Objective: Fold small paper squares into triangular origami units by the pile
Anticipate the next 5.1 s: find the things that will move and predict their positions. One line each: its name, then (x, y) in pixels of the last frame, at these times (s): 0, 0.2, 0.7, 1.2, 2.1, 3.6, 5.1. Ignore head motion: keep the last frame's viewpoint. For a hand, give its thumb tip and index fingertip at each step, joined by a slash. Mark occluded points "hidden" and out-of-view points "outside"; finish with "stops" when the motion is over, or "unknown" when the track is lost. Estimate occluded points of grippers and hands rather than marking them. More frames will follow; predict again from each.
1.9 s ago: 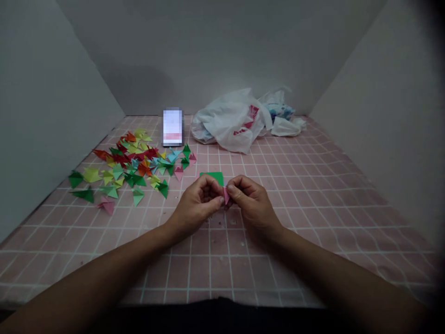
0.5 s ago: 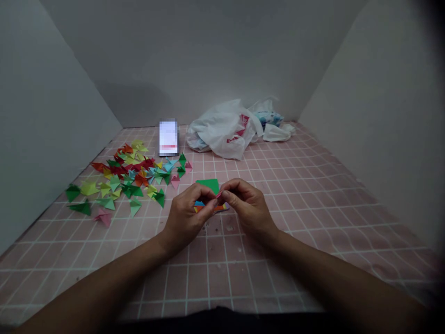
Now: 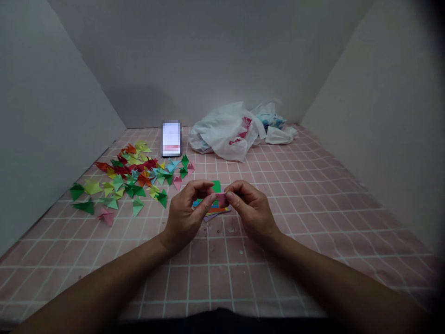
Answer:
small pink folded paper: (220, 199) (219, 198) (217, 199) (216, 205) (215, 205) (215, 199) (214, 192)
left hand: (213, 196)/(212, 187) (217, 197)/(215, 194) (217, 196)/(214, 200) (218, 195)/(213, 202) (216, 195)/(213, 206) (213, 202)/(214, 205) (208, 193)/(212, 193)
right hand: (226, 194)/(228, 199) (226, 193)/(227, 199) (219, 197)/(223, 203) (217, 200)/(224, 207) (218, 202)/(224, 210) (218, 196)/(220, 198) (224, 190)/(224, 188)

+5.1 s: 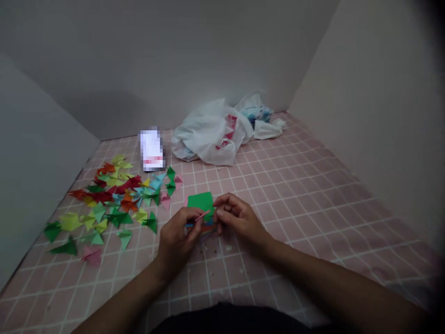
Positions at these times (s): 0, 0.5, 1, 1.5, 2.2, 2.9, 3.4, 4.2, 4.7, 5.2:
small pink folded paper: (203, 216) (209, 220) (209, 220) (209, 222) (211, 221) (207, 221) (210, 225) (208, 226) stops
left hand: (197, 218)/(201, 219) (206, 223)/(207, 224) (206, 224)/(207, 226) (206, 225)/(208, 229) (206, 225)/(209, 230) (204, 223)/(204, 224) (208, 223)/(207, 228) (209, 224)/(206, 234) (205, 220)/(203, 231) (206, 220)/(201, 231)
right hand: (213, 214)/(214, 208) (210, 221)/(210, 217) (209, 222)/(211, 218) (211, 222)/(213, 218) (214, 221)/(214, 219) (211, 221)/(211, 219) (210, 221)/(215, 224) (212, 219)/(219, 233) (211, 217)/(214, 229) (214, 216)/(216, 223)

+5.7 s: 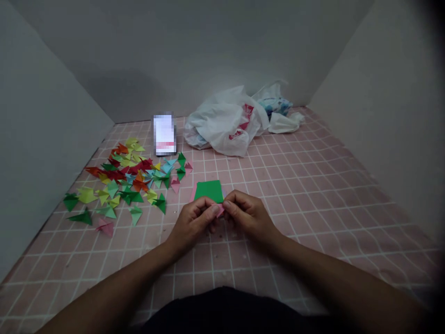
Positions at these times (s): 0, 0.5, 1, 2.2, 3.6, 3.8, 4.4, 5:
left hand: (221, 207)/(217, 216) (220, 207)/(215, 220) (218, 204)/(213, 214) (220, 205)/(215, 214) (216, 205)/(214, 206) (216, 207)/(209, 198) (219, 209)/(212, 203) (221, 208)/(215, 206)
right hand: (222, 204)/(227, 214) (223, 205)/(227, 217) (226, 197)/(225, 212) (219, 209)/(225, 218) (221, 206)/(223, 209) stops

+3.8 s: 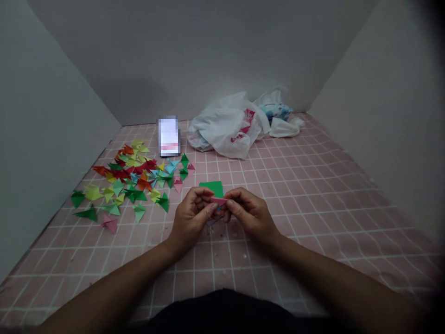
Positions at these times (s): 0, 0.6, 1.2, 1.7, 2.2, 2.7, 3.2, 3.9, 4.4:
small pink folded paper: (218, 201) (220, 202) (221, 204) (222, 208) (223, 208) (222, 209) (222, 212) (217, 206) (220, 206)
left hand: (218, 205)/(211, 196) (221, 206)/(214, 201) (223, 205)/(217, 204) (222, 207)/(219, 207) (224, 209)/(217, 207) (223, 208)/(217, 208) (221, 208)/(219, 207) (219, 201)/(215, 202) (221, 207)/(214, 202)
right hand: (226, 202)/(224, 204) (229, 197)/(224, 204) (224, 204)/(223, 207) (222, 207)/(225, 211) (221, 207)/(224, 212) (219, 210)/(223, 215) (221, 209)/(223, 214) (218, 213)/(220, 209) (220, 208)/(226, 211)

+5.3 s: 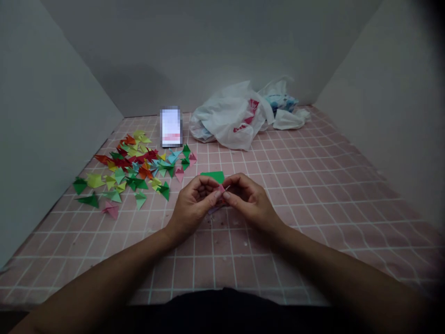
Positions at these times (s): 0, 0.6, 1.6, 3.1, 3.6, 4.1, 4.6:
small pink folded paper: (223, 190) (222, 192) (221, 199) (222, 198) (224, 201) (220, 198) (217, 195)
left hand: (223, 192)/(217, 187) (222, 193)/(217, 189) (220, 195)/(220, 194) (224, 193)/(219, 199) (225, 196)/(220, 201) (222, 192)/(217, 197) (218, 188)/(215, 196)
right hand: (222, 194)/(224, 190) (220, 195)/(226, 196) (221, 196)/(225, 198) (222, 193)/(226, 201) stops

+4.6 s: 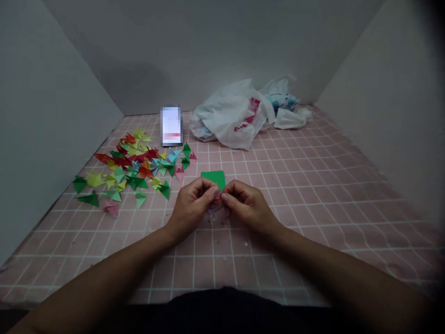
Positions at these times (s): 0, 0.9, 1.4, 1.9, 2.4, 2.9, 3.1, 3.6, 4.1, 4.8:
left hand: (219, 188)/(215, 196) (216, 189)/(215, 191) (215, 191)/(215, 195) (217, 192)/(218, 194) (217, 193)/(217, 189) (217, 193)/(217, 189) (219, 191)/(219, 191) (218, 191)/(217, 189) (218, 193)/(218, 181) (215, 187)/(215, 193)
right hand: (219, 196)/(226, 203) (218, 197)/(222, 186) (217, 198)/(223, 192) (221, 194)/(221, 193) (223, 192)/(222, 194) (221, 193)/(220, 193) (223, 193)/(224, 194) (222, 194)/(224, 188) (221, 195)/(223, 194) (223, 196)/(224, 198)

